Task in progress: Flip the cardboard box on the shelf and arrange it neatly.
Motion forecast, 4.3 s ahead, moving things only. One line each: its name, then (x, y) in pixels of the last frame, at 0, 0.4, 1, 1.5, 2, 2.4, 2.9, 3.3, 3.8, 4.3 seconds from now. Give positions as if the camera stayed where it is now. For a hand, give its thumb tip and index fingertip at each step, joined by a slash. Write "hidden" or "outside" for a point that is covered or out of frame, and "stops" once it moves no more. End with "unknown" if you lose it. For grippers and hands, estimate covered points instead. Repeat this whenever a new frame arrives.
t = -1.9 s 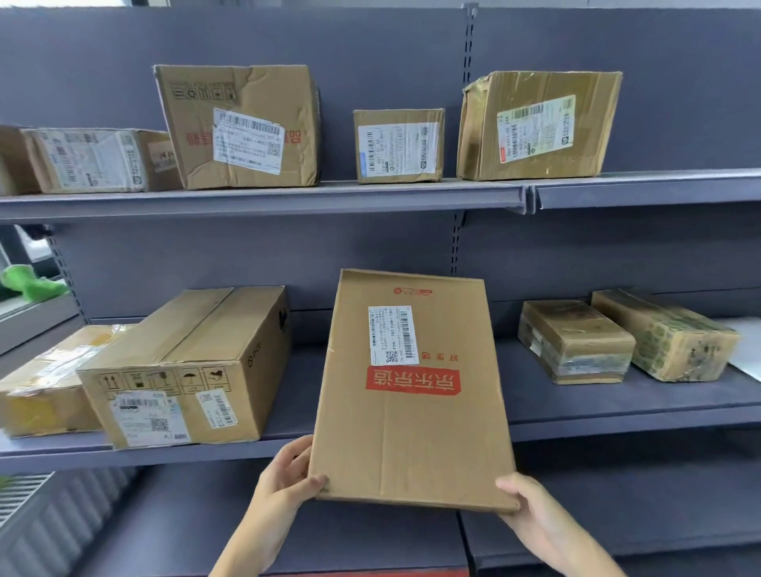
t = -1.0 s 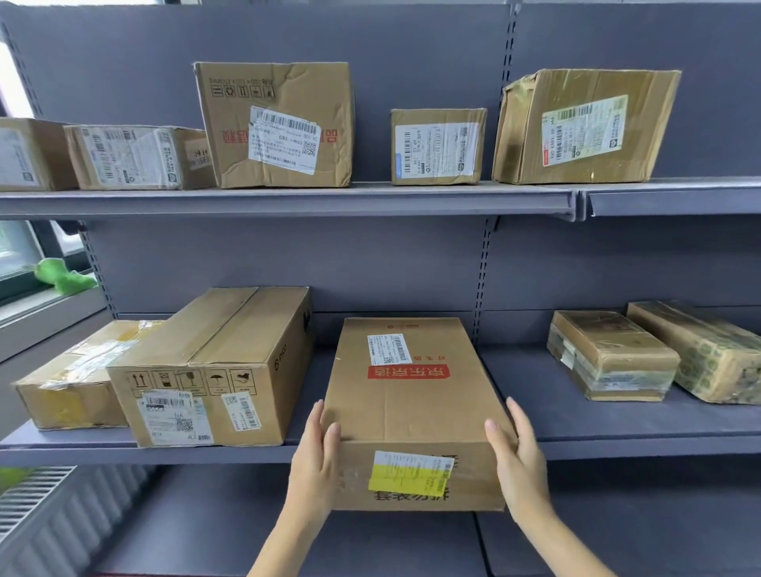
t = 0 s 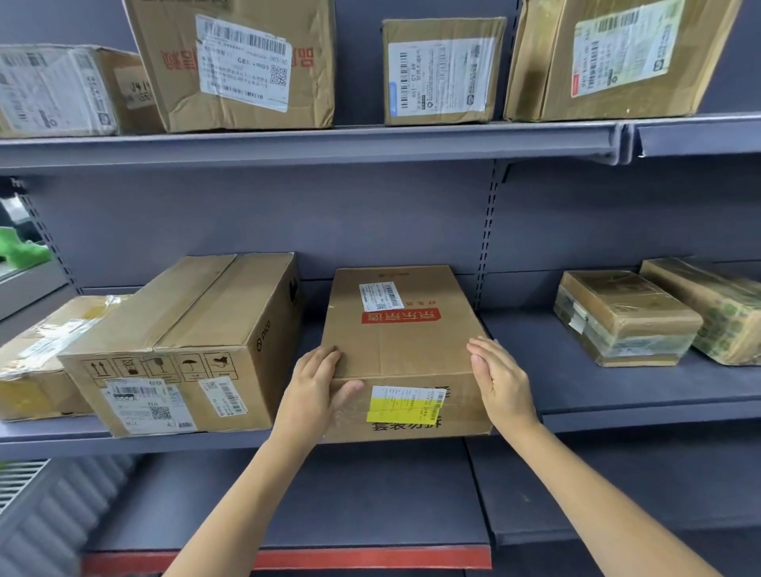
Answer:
large cardboard box with red logo: (404, 355) (403, 353) (382, 349) stops
small taped box with handwriting: (625, 316) (625, 316) (625, 316) (625, 316) (625, 316) (625, 321) (626, 331) (638, 335) (677, 338) (650, 330)
left hand: (364, 375)/(337, 350) (386, 356)/(368, 335) (616, 411)/(598, 374) (627, 396)/(609, 360) (635, 316)/(606, 298) (623, 309)/(618, 318) (631, 321)/(581, 338) (670, 337)/(650, 318) (745, 359)/(644, 305) (683, 360)/(645, 335)
right hand: (473, 345)/(468, 355) (497, 359)/(497, 337) (740, 430)/(724, 396) outside/(749, 383) (721, 327)/(713, 321) (680, 310)/(660, 316) (708, 346)/(702, 342) (699, 329)/(658, 337) outside/(706, 344) (745, 351)/(715, 345)

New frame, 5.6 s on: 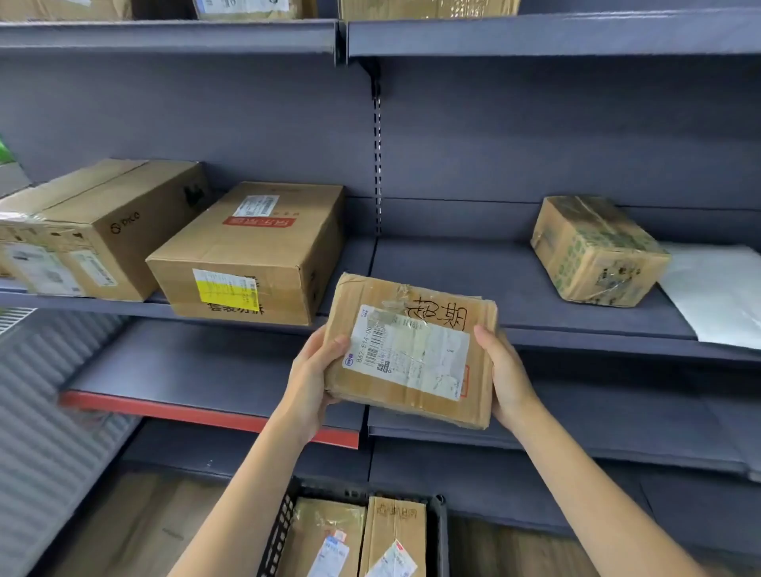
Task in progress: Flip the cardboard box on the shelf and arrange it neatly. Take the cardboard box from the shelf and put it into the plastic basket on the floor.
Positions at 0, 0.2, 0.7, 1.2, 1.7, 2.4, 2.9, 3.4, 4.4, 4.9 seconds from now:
small taped box with handwriting: (411, 351) (394, 381) (319, 457) (294, 504) (311, 521) (323, 523) (323, 525) (322, 524) (284, 506) (284, 506)
left hand: (351, 338)/(353, 324) (330, 371)/(331, 357) (270, 431)/(276, 428) (257, 484)/(260, 476) (290, 508)/(277, 484) (310, 520)/(299, 496) (310, 522)/(300, 501) (305, 518)/(297, 504) (318, 434)/(324, 418) (298, 332)/(303, 303)
right hand: (474, 324)/(459, 313) (455, 350)/(436, 340) (382, 429)/(374, 421) (345, 485)/(339, 499) (343, 511)/(368, 494) (347, 515)/(367, 495) (341, 516)/(360, 497) (339, 514)/(357, 494) (361, 434)/(375, 414) (351, 331)/(369, 302)

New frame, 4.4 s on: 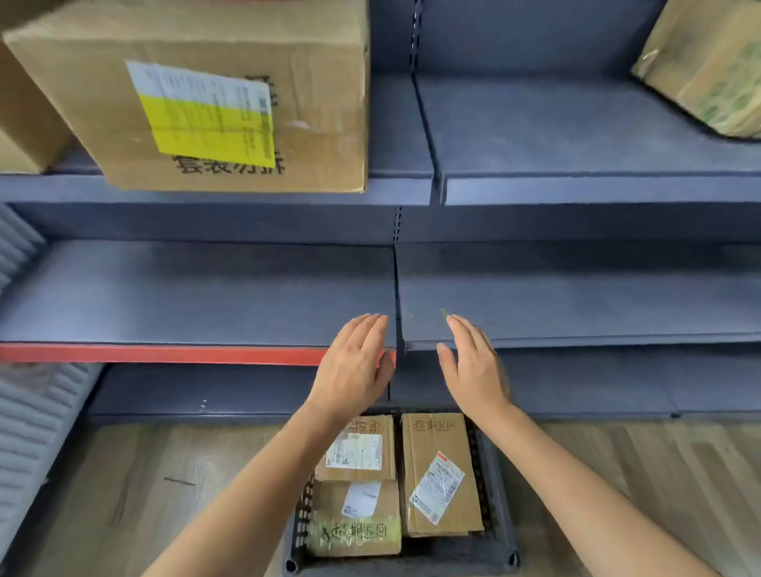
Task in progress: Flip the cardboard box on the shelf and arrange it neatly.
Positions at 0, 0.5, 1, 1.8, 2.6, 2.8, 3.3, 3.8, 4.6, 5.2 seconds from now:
cardboard box with green print: (706, 62) (706, 62) (706, 62) (706, 62) (708, 75) (692, 46) (606, 98) (599, 106) (581, 82) (512, 73)
left hand: (386, 352)/(382, 329) (432, 140)/(407, 93) outside outside outside (747, 19)/(716, 33) (639, 16)/(652, 59) (684, 24)/(673, 30) outside outside
right hand: (440, 345)/(450, 318) (515, 149)/(532, 93) outside outside outside outside outside/(712, 24) outside/(720, 60) (709, 30)/outside (582, 26)/(564, 3)

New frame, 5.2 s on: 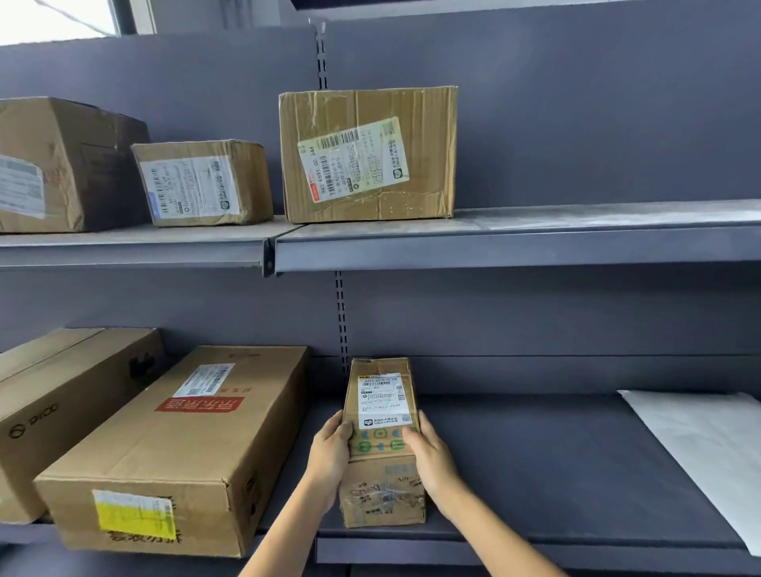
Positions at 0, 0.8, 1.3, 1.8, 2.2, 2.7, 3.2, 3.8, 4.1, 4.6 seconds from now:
white padded express bag: (708, 458) (708, 458) (708, 458) (756, 476) (731, 443) (623, 474) (581, 500) (646, 541) (638, 485) (604, 556)
left hand: (349, 423)/(364, 414) (433, 416)/(436, 386) (668, 486)/(654, 452) (679, 493)/(675, 471) (625, 478)/(609, 447) (570, 458)/(533, 430) (541, 502)/(514, 457) (578, 451)/(528, 367) (638, 575)/(569, 507) outside/(559, 527)
right hand: (402, 432)/(399, 407) (518, 462)/(523, 436) outside outside outside outside outside (746, 545)/(737, 534) outside/(736, 491) outside

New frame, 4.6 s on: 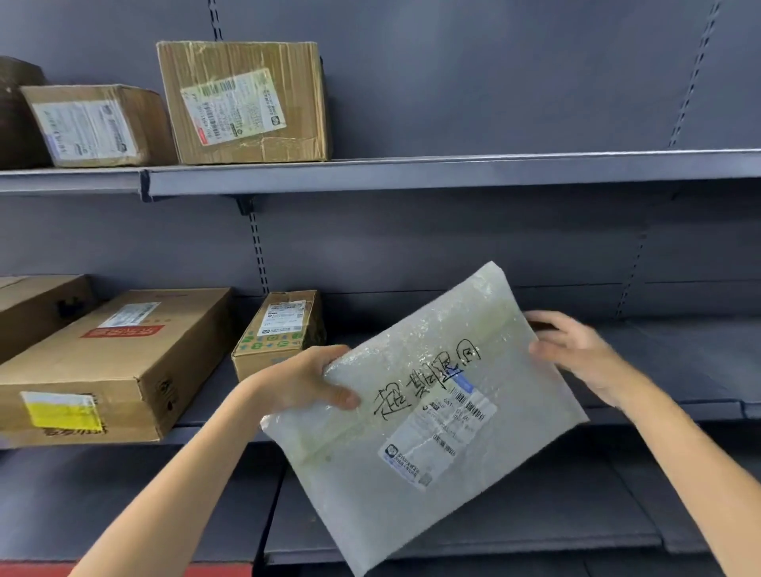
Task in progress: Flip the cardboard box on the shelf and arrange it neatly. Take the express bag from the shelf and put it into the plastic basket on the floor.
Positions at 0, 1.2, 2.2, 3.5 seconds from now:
white padded express bag: (426, 410) outside outside outside
left hand: (364, 403)/(367, 376) outside outside outside
right hand: (528, 359)/(515, 321) outside outside outside

